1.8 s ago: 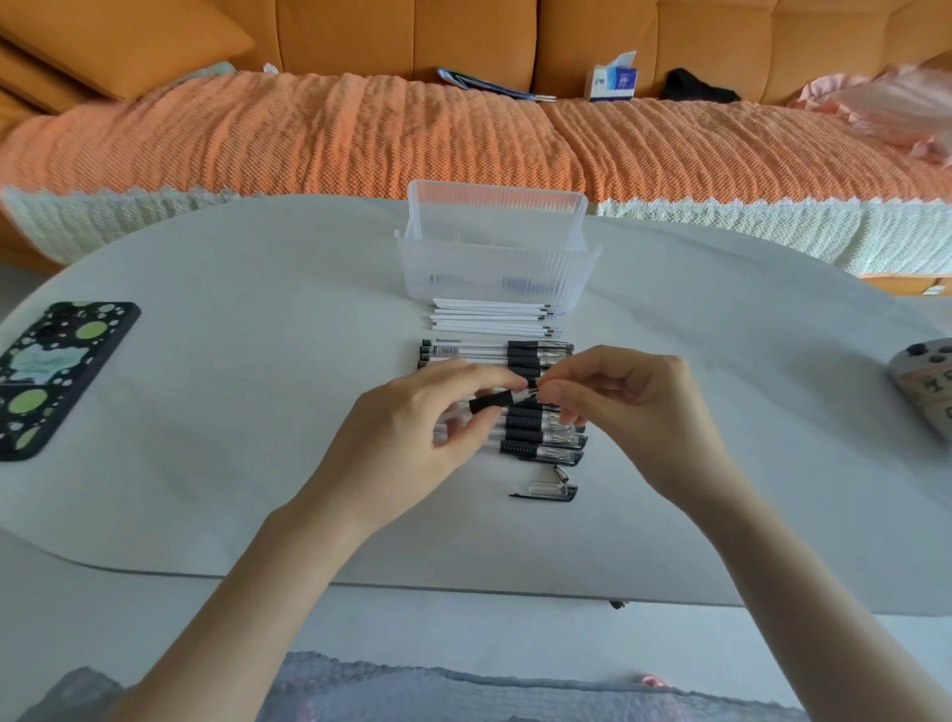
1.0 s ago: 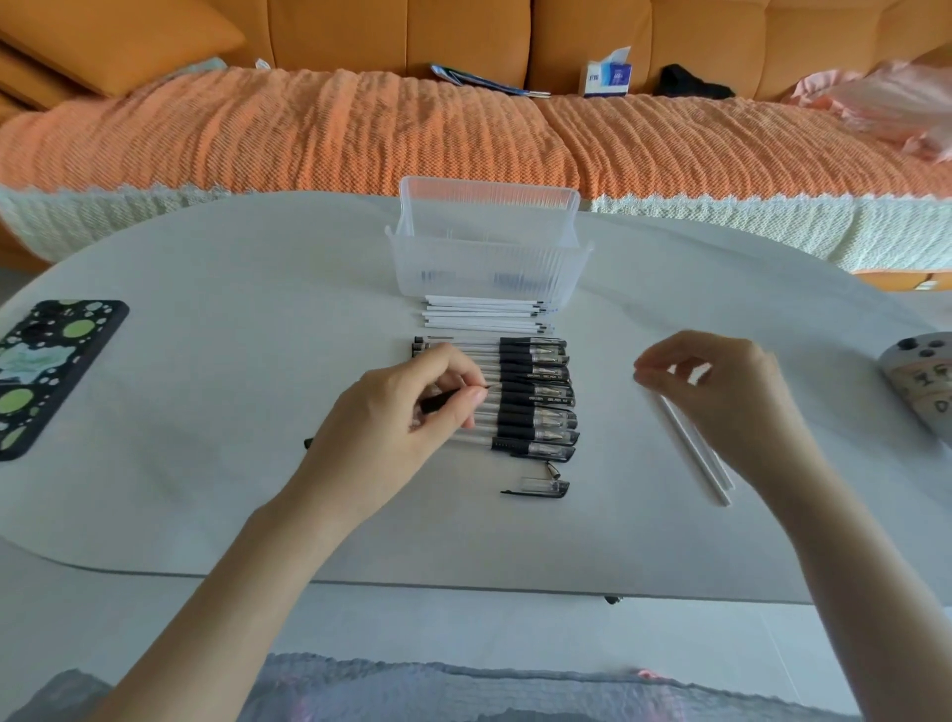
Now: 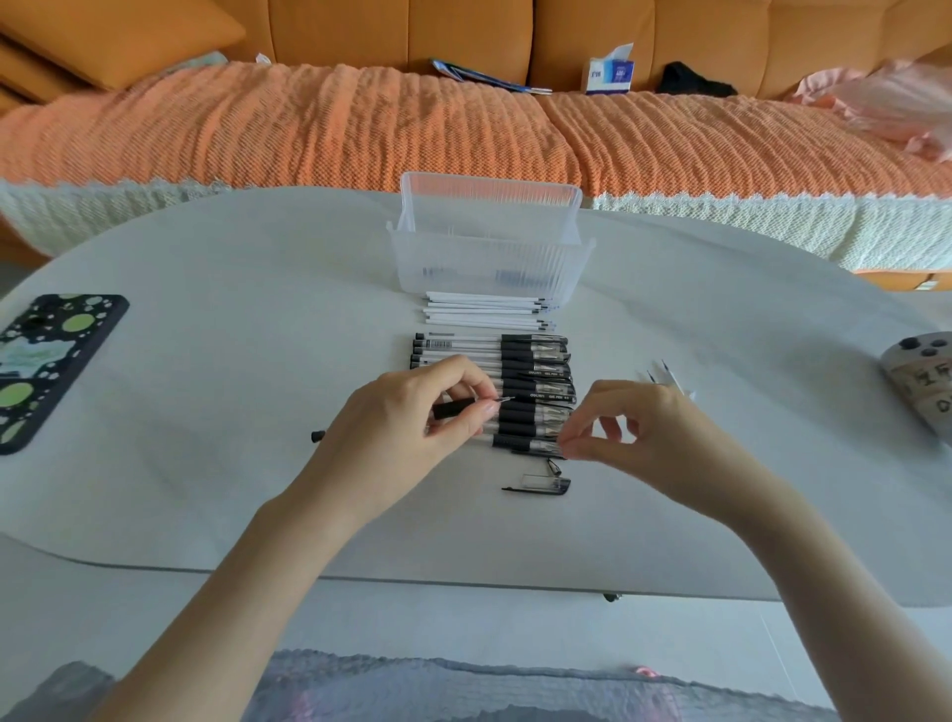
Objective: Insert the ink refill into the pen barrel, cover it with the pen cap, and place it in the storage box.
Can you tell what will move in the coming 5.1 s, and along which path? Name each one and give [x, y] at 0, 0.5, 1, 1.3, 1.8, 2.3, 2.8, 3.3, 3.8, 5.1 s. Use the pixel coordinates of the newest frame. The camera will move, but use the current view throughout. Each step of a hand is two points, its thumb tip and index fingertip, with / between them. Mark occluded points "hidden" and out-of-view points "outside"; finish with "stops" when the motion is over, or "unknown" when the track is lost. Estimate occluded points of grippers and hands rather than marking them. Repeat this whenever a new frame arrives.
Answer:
clear pen with black grip: [442, 411] [440, 412] [441, 413] [443, 413] [445, 413] [444, 413] [455, 422] stops
small metal pen tip cone: [553, 467] [548, 463] [544, 439] [541, 422] [535, 392] [515, 396] [510, 410] [513, 419] stops
left hand: [498, 404]/[488, 394] [492, 409]/[487, 403] [495, 409]/[490, 406] [500, 412]/[493, 405] [502, 411]/[495, 406] [504, 407]/[498, 400] [501, 429]/[499, 414] [508, 431]/[489, 408] [510, 435]/[491, 415] [510, 434]/[493, 422]
right hand: [557, 451]/[567, 455] [532, 465]/[550, 463] [558, 452]/[561, 463] [572, 435]/[572, 431] [543, 392]/[541, 388] [528, 401]/[523, 391] [518, 410]/[515, 414] [512, 410]/[517, 432] [510, 414]/[516, 417] [512, 414]/[516, 427]

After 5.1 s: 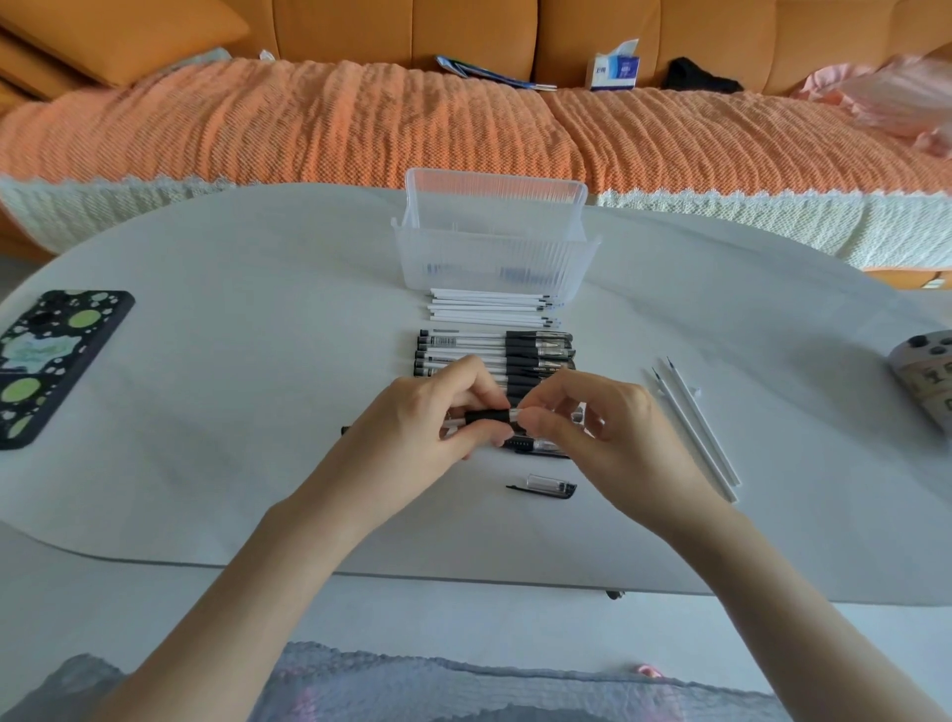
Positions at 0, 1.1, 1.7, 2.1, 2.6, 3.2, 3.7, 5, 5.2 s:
clear pen with black grip: [467, 418] [455, 409] [471, 417] [469, 415] [547, 217] [486, 269] stops
clear pen cap with black clip: [544, 487] [565, 402] [542, 414] [537, 414] [617, 221] hidden hidden hidden hidden
clear pen with black grip: hidden hidden hidden hidden [479, 427] [479, 427] [505, 431] [457, 422] [453, 421]
clear pen cap with black clip: hidden hidden hidden hidden [557, 430] [557, 430] [556, 435] [531, 420] [531, 420]
left hand: [515, 431]/[498, 418] [491, 419]/[491, 403] [505, 429]/[505, 413] [505, 428]/[505, 413] [493, 404]/[485, 376] [505, 449]/[513, 424] [499, 438]/[507, 430] [532, 427]/[499, 424] [528, 436]/[501, 421]
right hand: [517, 411]/[521, 424] [559, 416]/[558, 402] [535, 425]/[535, 413] [526, 425]/[524, 414] [625, 223]/[628, 208] [551, 201]/[534, 202] [557, 375]/[533, 369] [534, 422]/[519, 418] [527, 425]/[515, 419]

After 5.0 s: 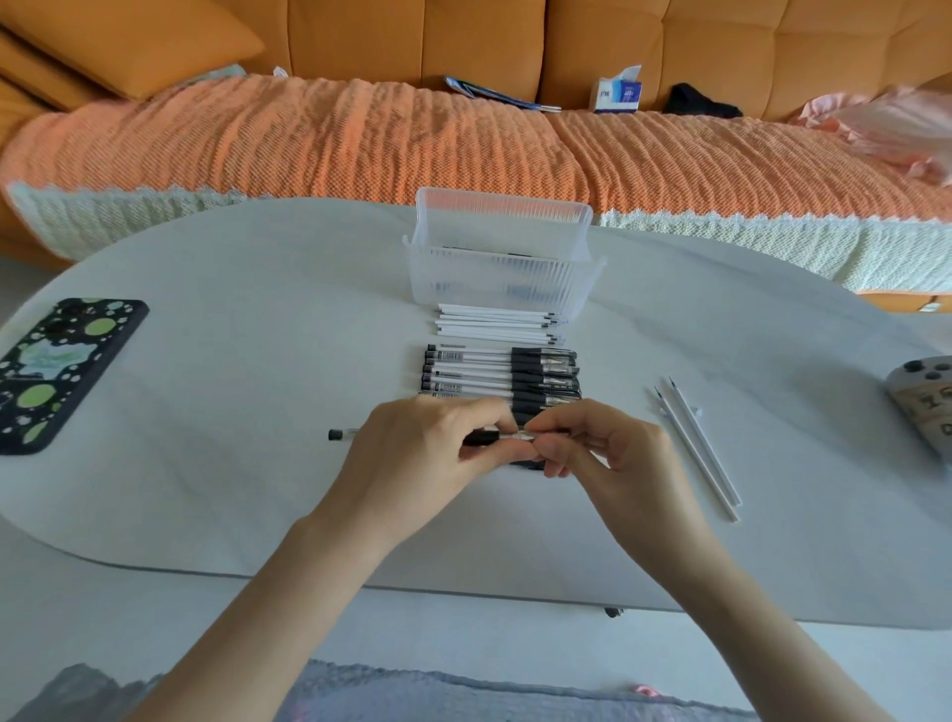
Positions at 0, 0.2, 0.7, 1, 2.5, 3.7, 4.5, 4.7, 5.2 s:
clear pen with black grip: [469, 438] [465, 436] [458, 421] [471, 436] [507, 435] [481, 425] [493, 415] [501, 427] [500, 428]
clear pen cap with black clip: [538, 436] [538, 437] [531, 480] stops
small metal pen tip cone: hidden hidden [516, 419] [529, 439] [541, 438] [529, 467] stops
white ink refill: hidden hidden hidden hidden hidden [543, 421] [601, 384] [695, 426] [709, 451]
left hand: [539, 443]/[506, 440] [535, 452]/[508, 436] [497, 434]/[485, 415] [511, 453]/[504, 431] [513, 442]/[502, 423] [494, 429]/[485, 424] [506, 428]/[497, 416] [512, 436]/[505, 425] [514, 437]/[504, 428]
right hand: [540, 438]/[527, 435] [533, 441]/[522, 435] [525, 486]/[524, 471] [520, 445]/[515, 438] [536, 443]/[536, 437] [530, 457]/[531, 450] [680, 344]/[665, 355] [711, 336]/[703, 349] [676, 375]/[676, 388]

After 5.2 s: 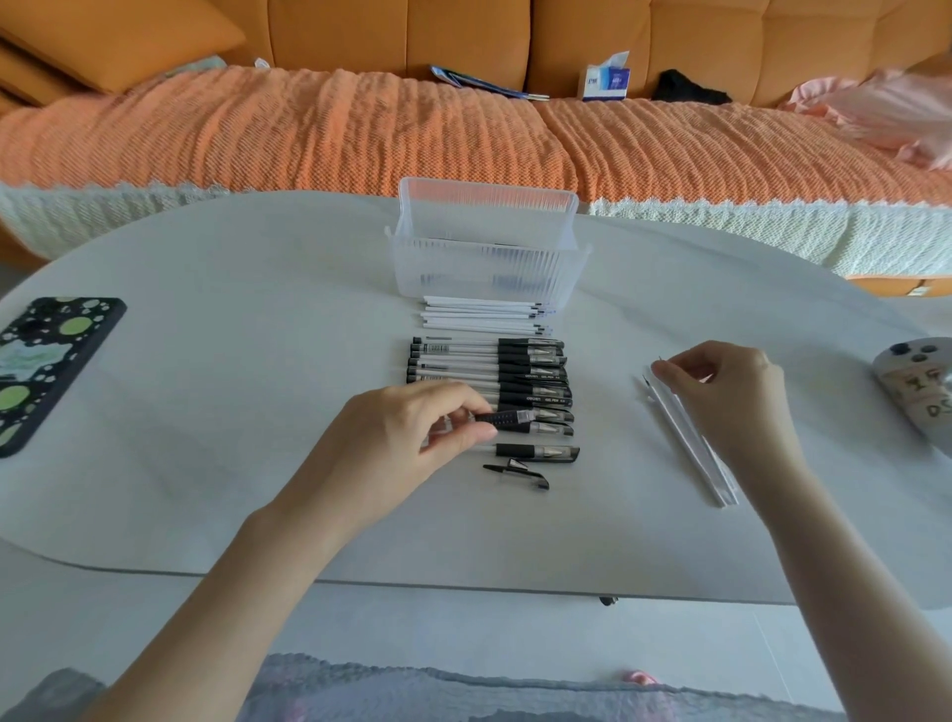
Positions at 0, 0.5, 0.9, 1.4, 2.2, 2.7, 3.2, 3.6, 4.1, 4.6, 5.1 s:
clear pen with black grip: [480, 420] [480, 419] [473, 415] [466, 412] [447, 382] [431, 365] [430, 362] [430, 371] [458, 406] [453, 406] [434, 427]
white ink refill: [482, 327] [482, 327] [482, 327] [477, 328] [516, 309] [549, 353] [548, 348] [541, 364] [508, 404] [511, 402] hidden
left hand: [498, 428]/[489, 420] [496, 428]/[487, 422] [492, 425]/[479, 414] [482, 421]/[473, 413] [455, 393]/[449, 382] [441, 376]/[441, 372] [438, 374]/[441, 367] [442, 382]/[440, 371] [474, 417]/[471, 401] [482, 418]/[488, 394] [496, 423]/[493, 415]
right hand: [663, 362]/[664, 375] [662, 365]/[654, 372] [576, 332]/[566, 330] [527, 323]/[524, 321] [592, 336]/[588, 337] [625, 360]/[622, 359] [625, 359]/[623, 358] [619, 365]/[615, 366] [527, 416]/[522, 383] [532, 402]/[528, 403] [505, 419]/[505, 425]

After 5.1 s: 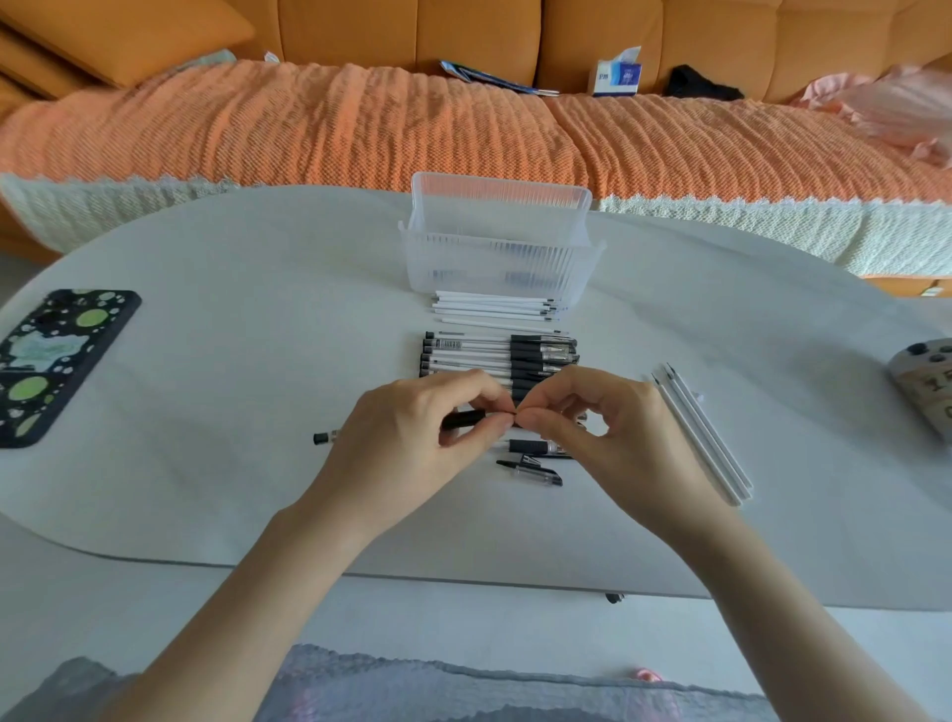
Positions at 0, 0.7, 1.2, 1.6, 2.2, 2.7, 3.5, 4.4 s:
small metal pen tip cone: [530, 460] [530, 460] [530, 460] [530, 460] [526, 457] [525, 462] [513, 425] [524, 424]
left hand: [513, 418]/[508, 411] [506, 421]/[495, 413] [507, 429]/[500, 405] [502, 425]/[497, 410] [494, 427]/[495, 416] [497, 432]/[497, 423] [506, 437]/[503, 418] [514, 441]/[493, 419]
right hand: [520, 415]/[521, 420] [636, 405]/[639, 402] [646, 406]/[640, 400] [561, 444]/[562, 442] [524, 455]/[524, 457] [518, 464]/[521, 468] [521, 430]/[517, 424] [522, 430]/[524, 416]

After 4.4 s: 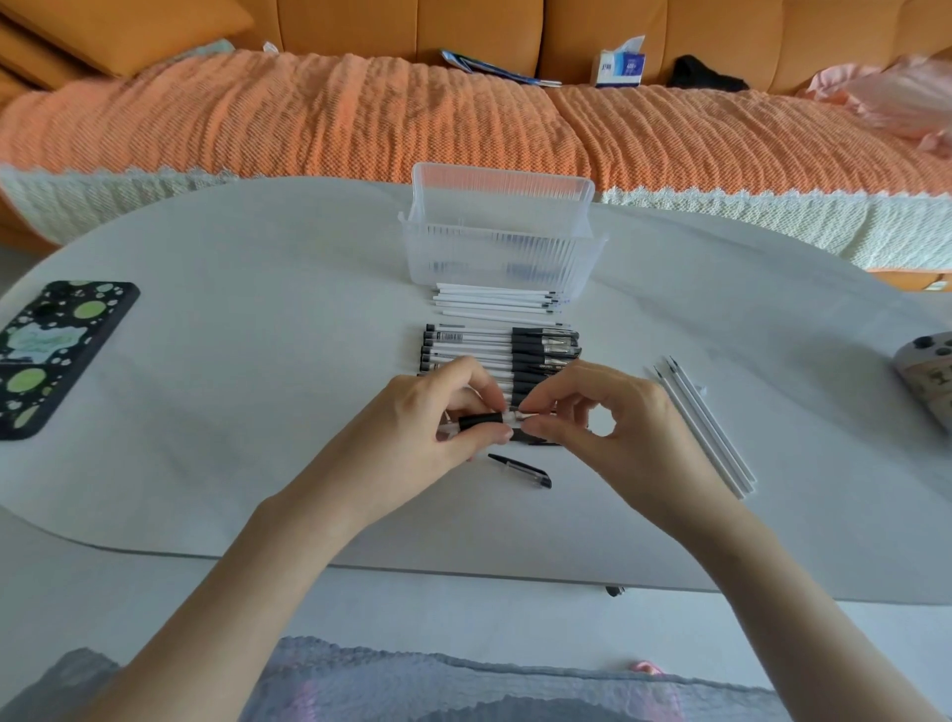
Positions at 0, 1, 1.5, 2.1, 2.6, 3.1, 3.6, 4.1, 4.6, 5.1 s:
clear pen with black grip: [461, 424] [466, 422] [484, 414] [483, 417] [483, 419] [423, 389] [443, 396] [467, 409] [471, 412] [462, 211]
clear pen cap with black clip: [522, 470] [522, 470] [522, 470] [522, 470] [522, 470] [512, 467] [547, 392] [535, 407] [543, 410] [531, 205]
small metal pen tip cone: [525, 417] [524, 421] [537, 412] [535, 416] [533, 418] [489, 386] [510, 393] hidden hidden hidden
left hand: [515, 434]/[493, 412] [515, 436]/[501, 417] [511, 429]/[495, 435] [510, 430]/[502, 435] [506, 430]/[499, 433] [476, 404]/[463, 386] [473, 408]/[461, 390] [492, 427]/[488, 410] [496, 428]/[486, 417] [490, 231]/[486, 212]
right hand: [524, 423]/[525, 409] [527, 404]/[520, 427] [540, 394]/[541, 423] [534, 406]/[531, 422] [534, 409]/[533, 420] [508, 480]/[526, 461] [560, 396]/[548, 395] [532, 410]/[523, 405] [533, 412]/[520, 406] [559, 384]/[540, 387]

